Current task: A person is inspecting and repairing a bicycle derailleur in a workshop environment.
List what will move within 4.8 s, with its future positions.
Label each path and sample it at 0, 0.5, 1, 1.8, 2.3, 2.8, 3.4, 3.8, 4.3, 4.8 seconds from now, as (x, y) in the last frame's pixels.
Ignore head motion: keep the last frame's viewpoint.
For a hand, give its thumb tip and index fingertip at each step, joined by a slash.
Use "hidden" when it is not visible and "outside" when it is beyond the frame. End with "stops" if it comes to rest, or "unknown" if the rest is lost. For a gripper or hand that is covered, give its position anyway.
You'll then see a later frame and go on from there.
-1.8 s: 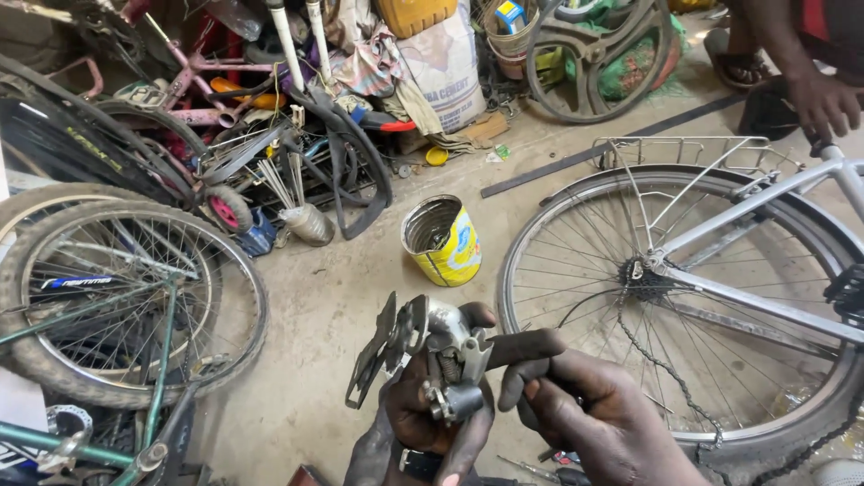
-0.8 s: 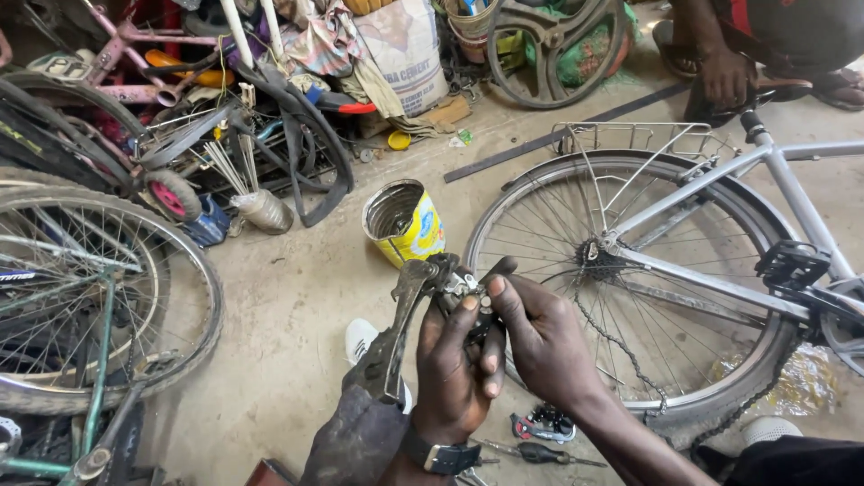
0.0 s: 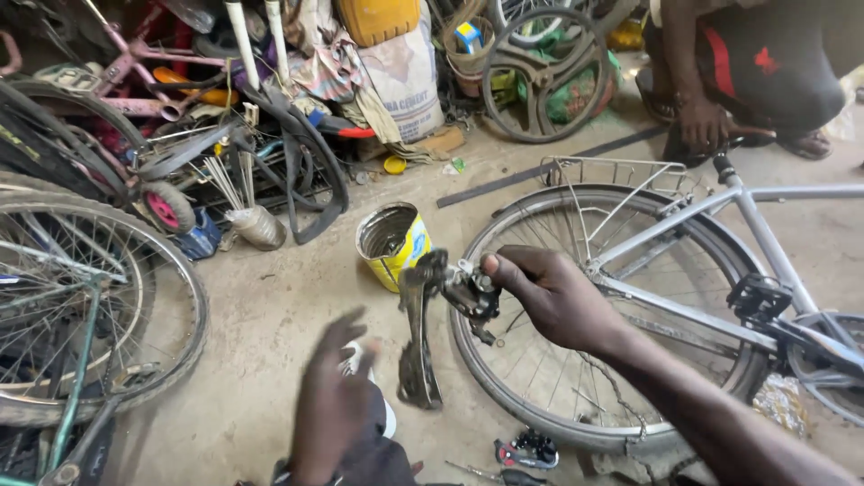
metal bicycle rear derailleur: (443, 294) outside outside outside outside outside outside outside outside outside
left hand: (373, 360)/(371, 308) outside outside outside outside outside outside outside outside outside
right hand: (488, 272)/(493, 305) outside outside outside outside outside outside outside outside outside

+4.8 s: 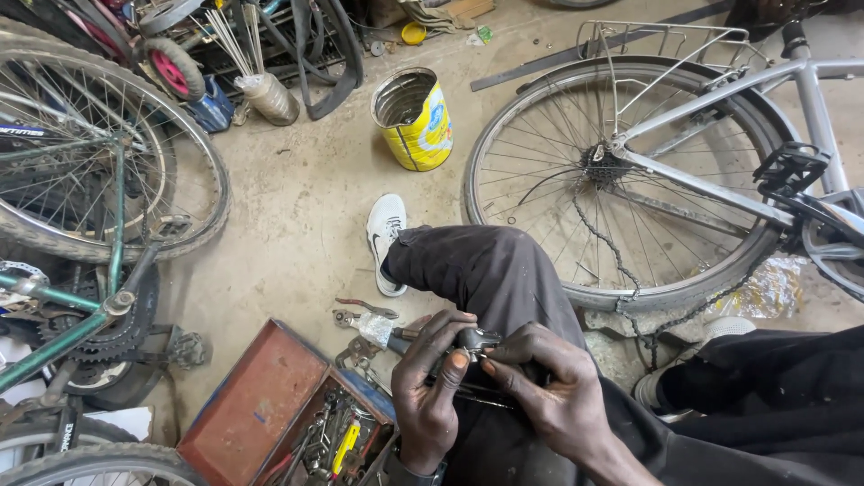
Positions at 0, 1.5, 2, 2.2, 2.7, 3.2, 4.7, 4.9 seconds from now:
left hand: (462, 355)/(474, 331) (457, 336)/(467, 322) (457, 317)/(459, 306) (454, 314)/(458, 303) (462, 314)/(466, 309) (465, 314)/(471, 311) (475, 318)/(475, 312) (479, 318)/(479, 317)
right hand: (488, 373)/(491, 368) (496, 357)/(486, 338) (476, 329)/(489, 325) (475, 327)/(482, 319) (482, 324)/(466, 298) (485, 324)/(489, 316) (492, 342)/(489, 322) (492, 342)/(491, 324)

